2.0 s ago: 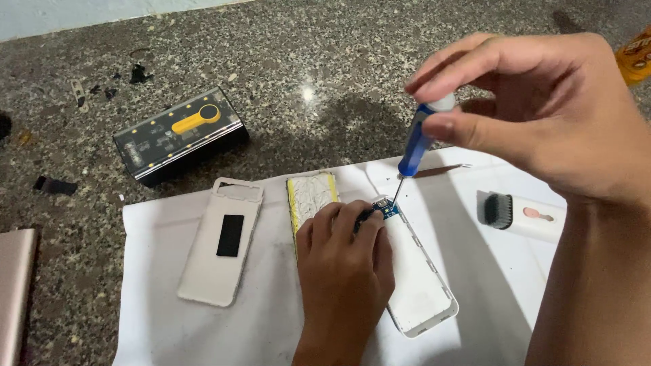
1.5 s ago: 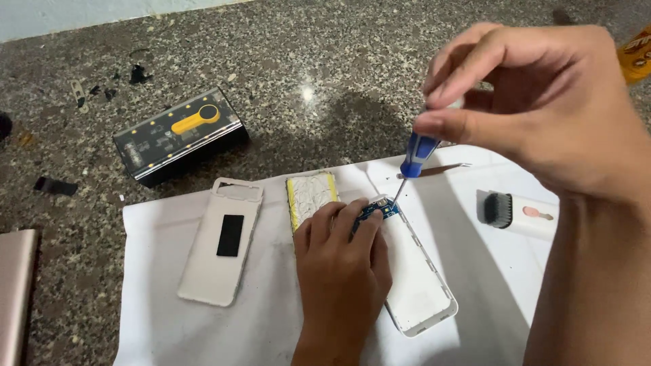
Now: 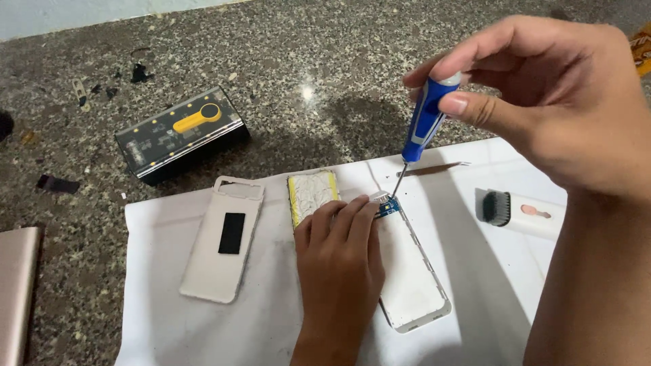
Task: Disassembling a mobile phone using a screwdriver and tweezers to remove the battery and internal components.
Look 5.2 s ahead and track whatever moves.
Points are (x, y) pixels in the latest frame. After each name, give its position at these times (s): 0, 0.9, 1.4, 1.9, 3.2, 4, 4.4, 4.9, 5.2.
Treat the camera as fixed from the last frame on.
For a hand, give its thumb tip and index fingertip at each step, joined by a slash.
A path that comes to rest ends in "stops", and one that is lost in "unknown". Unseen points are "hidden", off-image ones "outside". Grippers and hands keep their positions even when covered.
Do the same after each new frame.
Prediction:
blue and grey screwdriver: (421, 132) (399, 199) (400, 232) (403, 228) (459, 143) (469, 130) (459, 129) stops
white casing with blue circuit board: (402, 263) (388, 262) (377, 268) (384, 262) (421, 277) (415, 262) stops
left hand: (374, 218)/(376, 206) (341, 216)/(335, 183) (352, 215)/(347, 184) (362, 209)/(352, 182) (391, 231)/(392, 203) (381, 218)/(396, 186) (393, 212)/(385, 201) stops
right hand: (439, 103)/(443, 77) (378, 194)/(348, 176) (369, 218)/(342, 188) (376, 205)/(333, 181) (479, 128)/(463, 130) (492, 111)/(465, 90) (474, 111)/(461, 114) (473, 110)/(458, 107) (471, 110)/(454, 105)

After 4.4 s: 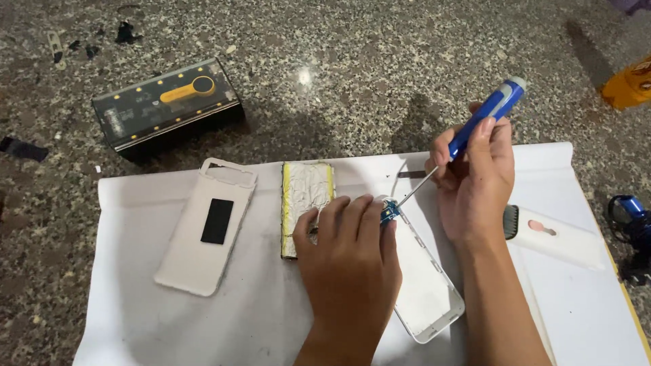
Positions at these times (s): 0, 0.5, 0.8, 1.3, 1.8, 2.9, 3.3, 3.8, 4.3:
blue and grey screwdriver: (468, 136) (467, 133) (465, 135) (468, 130) (457, 163) (448, 137) (445, 130) (481, 161) (460, 147)
right hand: (486, 119)/(471, 121) (487, 118)/(470, 113) (485, 118)/(466, 110) (459, 130)/(470, 117) (425, 190)/(431, 181) (434, 163)/(415, 159) (452, 142)/(415, 148) (417, 170)/(406, 163) (468, 96)/(477, 101)

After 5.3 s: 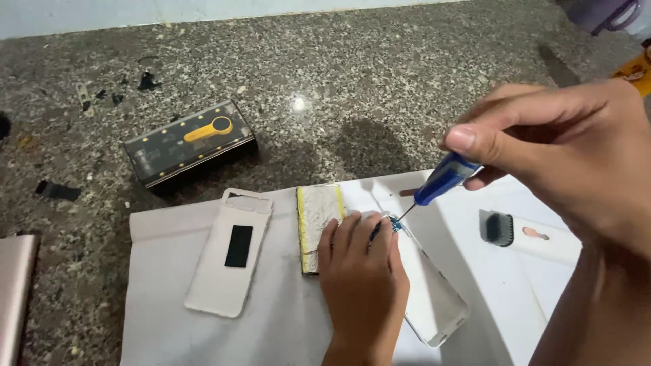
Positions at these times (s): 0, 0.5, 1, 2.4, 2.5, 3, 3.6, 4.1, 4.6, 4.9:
blue and grey screwdriver: (439, 183) (430, 182) (436, 177) (431, 172) (432, 175) (433, 175) (435, 179) (432, 172) (435, 172) (429, 168)
right hand: (446, 138)/(454, 146) (429, 129)/(442, 125) (444, 138)/(455, 125) (451, 146)/(439, 117) (441, 145)/(442, 129) (435, 143)/(439, 124) (449, 161)/(454, 136) (436, 151)/(439, 115) (439, 147)/(455, 131) (442, 150)/(433, 116)

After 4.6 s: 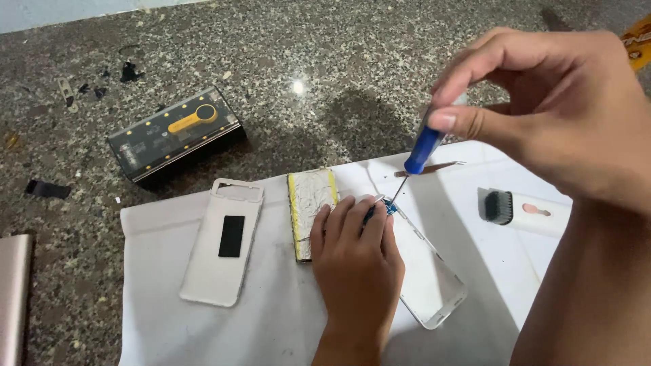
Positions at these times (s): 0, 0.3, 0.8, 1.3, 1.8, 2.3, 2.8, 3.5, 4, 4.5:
blue and grey screwdriver: (424, 150) (417, 147) (419, 150) (418, 151) (413, 149) (418, 149) (415, 151) (409, 147) (418, 149) (418, 151)
right hand: (428, 124)/(444, 104) (430, 126)/(419, 89) (425, 118)/(429, 95) (414, 131)/(420, 106) (422, 125)/(411, 95) (421, 122)/(418, 86) (426, 130)/(414, 102) (427, 119)/(411, 93) (440, 119)/(411, 92) (443, 112)/(418, 96)

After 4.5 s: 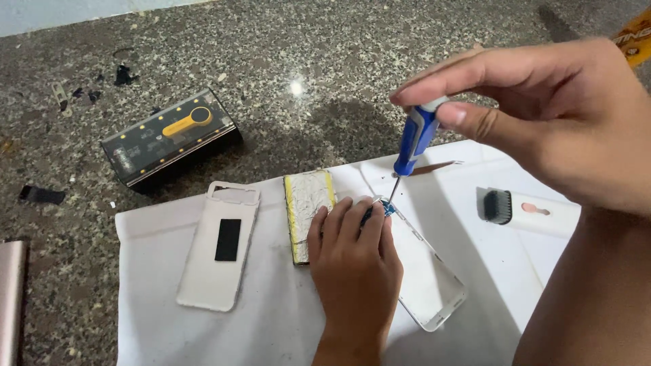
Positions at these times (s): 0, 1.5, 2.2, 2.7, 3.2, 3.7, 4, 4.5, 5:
blue and grey screwdriver: (413, 148) (424, 155) (424, 150) (408, 158) (415, 152) (416, 148) (415, 149) (416, 155) (428, 152)
right hand: (438, 109)/(413, 93) (415, 142)/(468, 136) (412, 110)/(408, 80) (425, 131)/(383, 111) (432, 117)/(400, 102) (423, 114)/(411, 79) (426, 113)/(412, 79) (416, 125)/(409, 104) (434, 121)/(457, 99)

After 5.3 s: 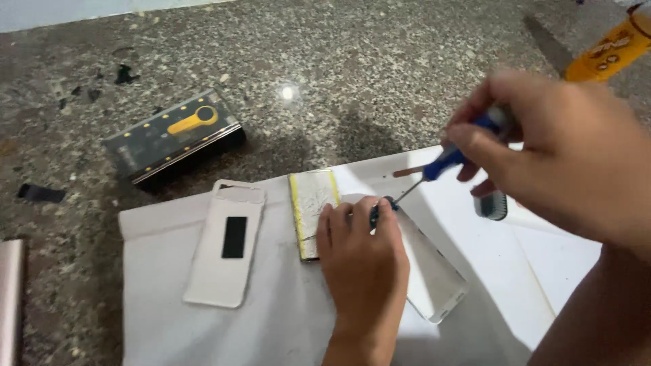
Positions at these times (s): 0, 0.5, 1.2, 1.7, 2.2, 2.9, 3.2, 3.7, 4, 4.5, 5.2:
blue and grey screwdriver: (450, 159) (442, 168) (429, 166) (438, 162) (443, 159) (441, 164) (447, 165) (450, 169) (447, 162) (448, 167) (447, 161)
right hand: (450, 135)/(455, 139) (432, 164)/(446, 160) (415, 180)/(424, 169) (440, 173)/(428, 172) (418, 149)/(438, 129) (435, 177)/(428, 172) (436, 169)/(443, 156) (439, 170)/(445, 157) (443, 181)/(430, 150) (458, 174)/(428, 165) (425, 181)/(433, 146)

